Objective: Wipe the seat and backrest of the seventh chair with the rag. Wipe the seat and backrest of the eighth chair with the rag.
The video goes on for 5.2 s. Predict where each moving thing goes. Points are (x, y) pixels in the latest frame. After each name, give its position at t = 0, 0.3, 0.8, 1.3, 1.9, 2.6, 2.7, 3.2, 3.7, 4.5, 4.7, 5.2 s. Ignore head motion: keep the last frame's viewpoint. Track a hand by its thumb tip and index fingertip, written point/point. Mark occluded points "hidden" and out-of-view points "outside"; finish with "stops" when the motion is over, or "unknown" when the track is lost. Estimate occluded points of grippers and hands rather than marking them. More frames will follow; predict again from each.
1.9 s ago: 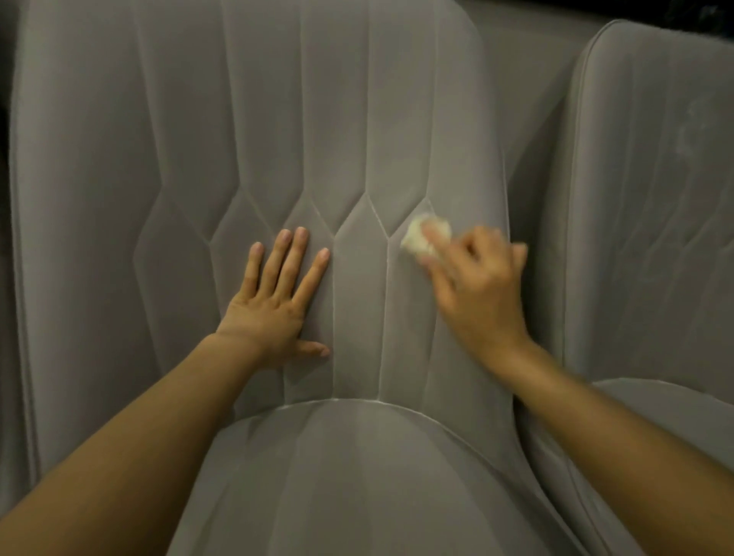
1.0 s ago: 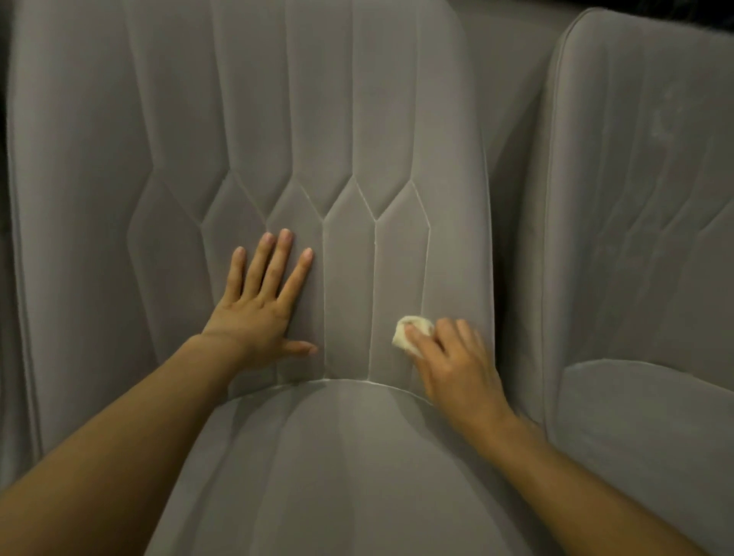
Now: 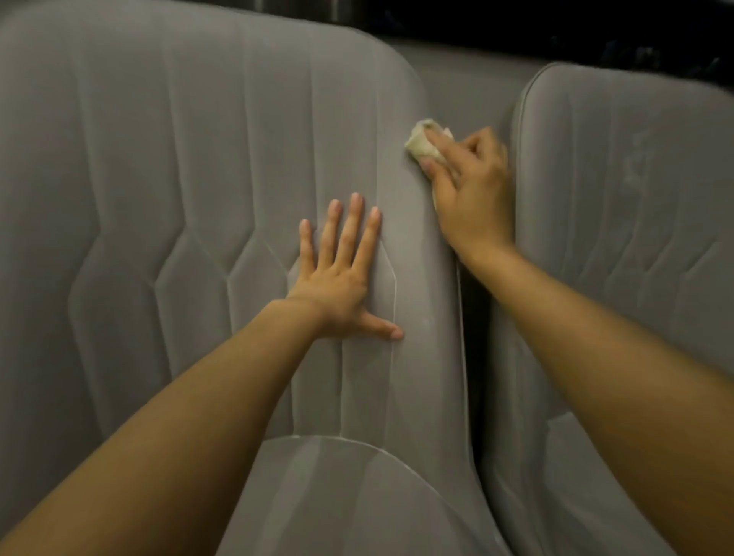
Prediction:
small off-white rag: (427, 141) (450, 252) (430, 303) (428, 465) outside outside outside outside outside outside outside outside
left hand: (407, 332)/(369, 203) (411, 344)/(377, 213) (398, 397)/(378, 272) (411, 476)/(375, 360) outside/(352, 469) outside outside outside/(658, 529) outside/(658, 495) outside/(652, 492) outside/(650, 496) outside/(648, 501)
right hand: (424, 154)/(428, 126) (450, 264)/(445, 238) (434, 313)/(429, 292) (431, 470)/(421, 446) outside outside outside outside outside outside outside outside

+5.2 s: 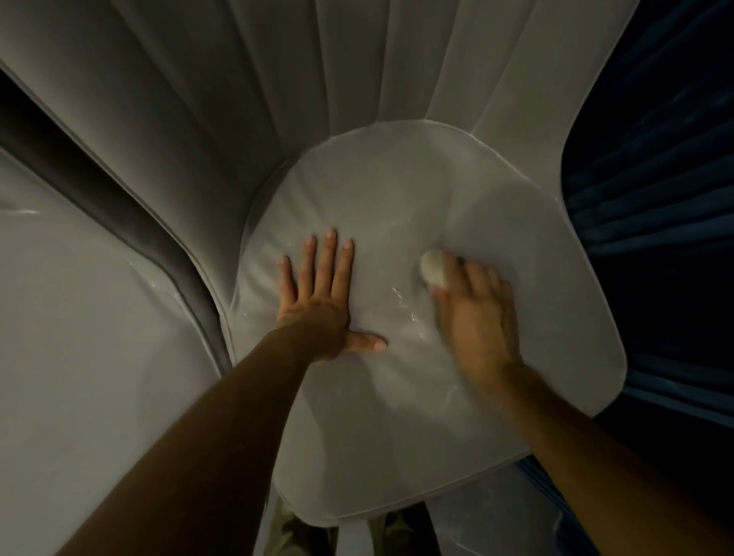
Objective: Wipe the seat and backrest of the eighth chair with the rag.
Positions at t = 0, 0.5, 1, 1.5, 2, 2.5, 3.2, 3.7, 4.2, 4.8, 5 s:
small off-white rag: (435, 268) (475, 213) (519, 188) (520, 188) (472, 148) (376, 134) (295, 166) (308, 150) (306, 164) (266, 222) (282, 171)
left hand: (390, 345)/(346, 240) (400, 344)/(345, 232) (423, 317)/(361, 216) (424, 317)/(360, 214) (423, 315)/(358, 215) (428, 314)/(356, 215) (349, 299)/(270, 249) (325, 305)/(233, 250) (299, 330)/(212, 262) (303, 330)/(217, 265) (305, 328)/(220, 269)
right hand: (435, 281)/(449, 258) (486, 237)/(478, 216) (526, 207)/(522, 183) (534, 209)/(526, 183) (483, 153)/(482, 136) (380, 136)/(379, 123) (307, 169)/(306, 158) (310, 149)/(315, 141) (313, 165)/(305, 141) (278, 222)/(267, 208) (290, 168)/(285, 155)

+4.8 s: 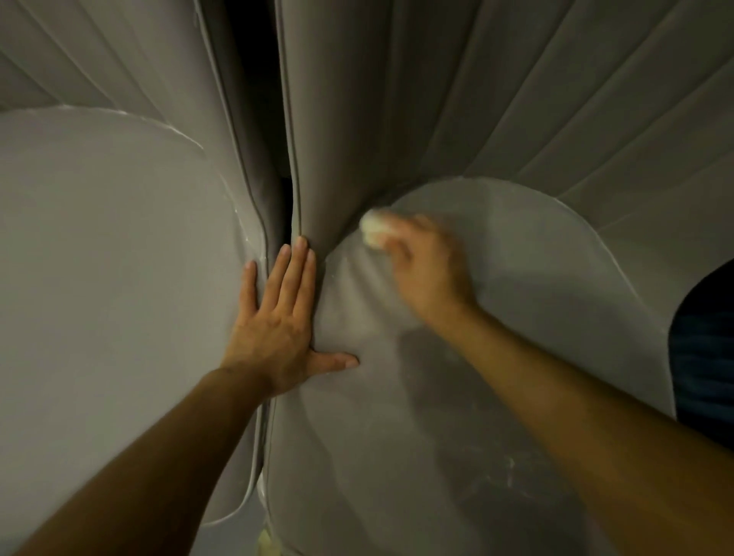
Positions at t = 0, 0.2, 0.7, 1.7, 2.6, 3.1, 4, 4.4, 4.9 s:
small off-white rag: (376, 228) (407, 189) (324, 297) (329, 288) (316, 292) (310, 464) (486, 313) (462, 364) (477, 381)
left hand: (361, 344)/(309, 246) (363, 343)/(308, 250) (363, 357)/(306, 250) (315, 449)/(266, 324) (317, 443)/(274, 317) (284, 525)/(255, 398) (358, 487)/(341, 359) (398, 482)/(375, 335) (445, 508)/(416, 342)
right hand: (387, 233)/(379, 215) (414, 189)/(412, 175) (325, 297)/(319, 303) (338, 291)/(325, 261) (321, 294)/(311, 263) (331, 467)/(308, 450) (481, 318)/(487, 291) (463, 374)/(463, 343) (489, 388)/(484, 359)

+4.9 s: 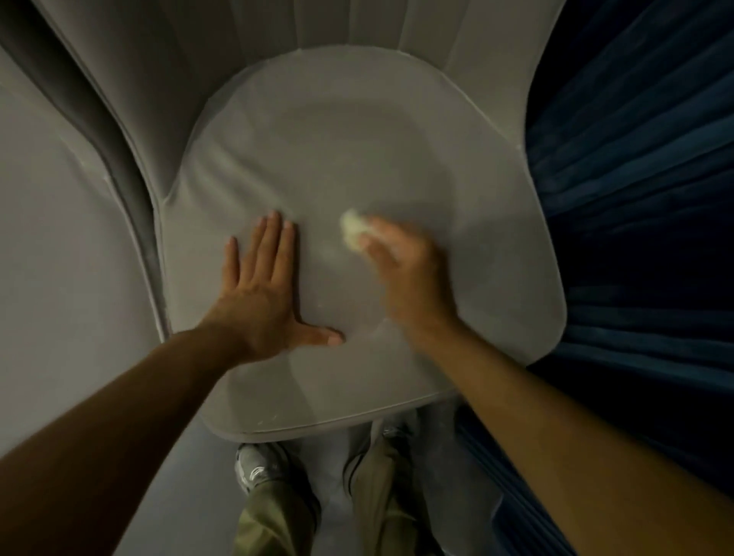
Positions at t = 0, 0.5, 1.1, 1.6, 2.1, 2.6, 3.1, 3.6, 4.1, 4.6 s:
small off-white rag: (356, 230) (390, 267) (398, 283) (458, 252) (484, 264) (423, 314) (373, 279) (312, 283) (404, 140) (295, 188)
left hand: (346, 340)/(286, 211) (376, 344)/(314, 211) (379, 342)/(314, 216) (367, 337)/(313, 215) (377, 340)/(310, 215) (371, 341)/(311, 214) (375, 349)/(318, 216) (290, 365)/(231, 233) (292, 353)/(234, 226) (289, 349)/(236, 232)
right hand: (363, 230)/(358, 210) (398, 277)/(394, 255) (412, 282)/(404, 262) (453, 269)/(467, 249) (497, 292)/(481, 264) (433, 330)/(427, 300) (371, 297)/(375, 276) (317, 299)/(318, 274) (411, 145)/(414, 119) (307, 199)/(289, 175)

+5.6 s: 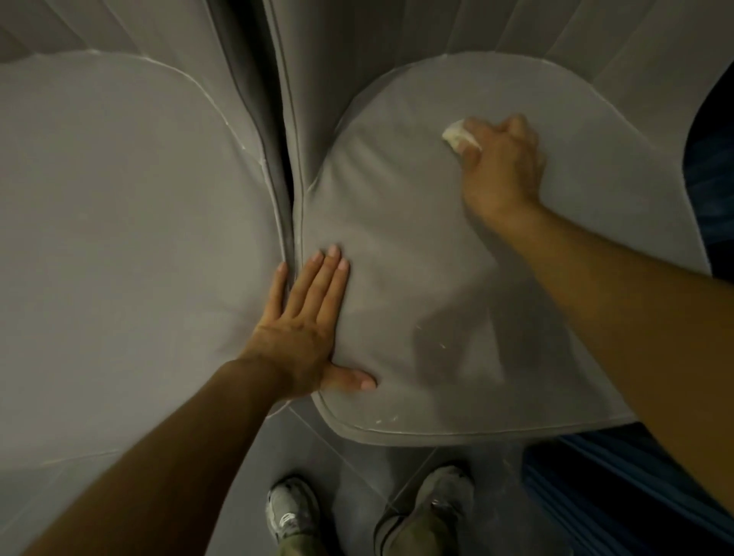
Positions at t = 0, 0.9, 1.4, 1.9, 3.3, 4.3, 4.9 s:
small off-white rag: (460, 136) (395, 353) (355, 419) (365, 419) (432, 423) (542, 405) (603, 288)
left hand: (384, 370)/(342, 257) (370, 454)/(339, 300) (336, 475)/(322, 340) (330, 481)/(310, 345) (356, 484)/(325, 340) (420, 468)/(373, 321) (481, 378)/(430, 273)
right hand: (469, 136)/(466, 112) (409, 374)/(397, 340) (373, 435)/(355, 403) (381, 426)/(374, 394) (412, 428)/(422, 423) (522, 410)/(527, 405) (611, 295)/(604, 287)

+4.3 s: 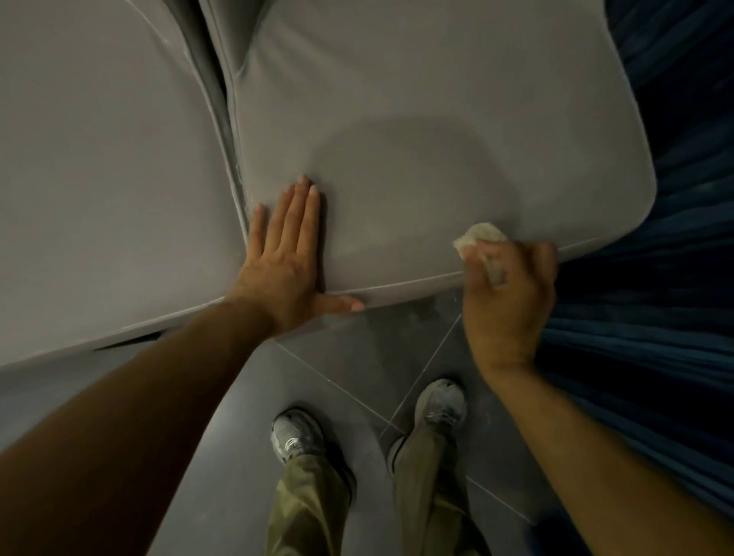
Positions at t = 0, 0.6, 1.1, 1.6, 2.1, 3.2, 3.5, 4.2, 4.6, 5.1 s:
small off-white rag: (482, 244) (526, 121) (700, 125) (358, 81) (324, 59) outside outside outside outside outside
left hand: (370, 309)/(312, 182) (417, 219)/(361, 132) (409, 188)/(352, 118) (362, 136)/(298, 52) (348, 115)/(286, 47) outside outside outside outside outside
right hand: (464, 252)/(470, 250) (530, 122)/(530, 124) (710, 125)/(713, 113) (355, 95)/(354, 82) (330, 76)/(326, 65) outside outside outside outside outside

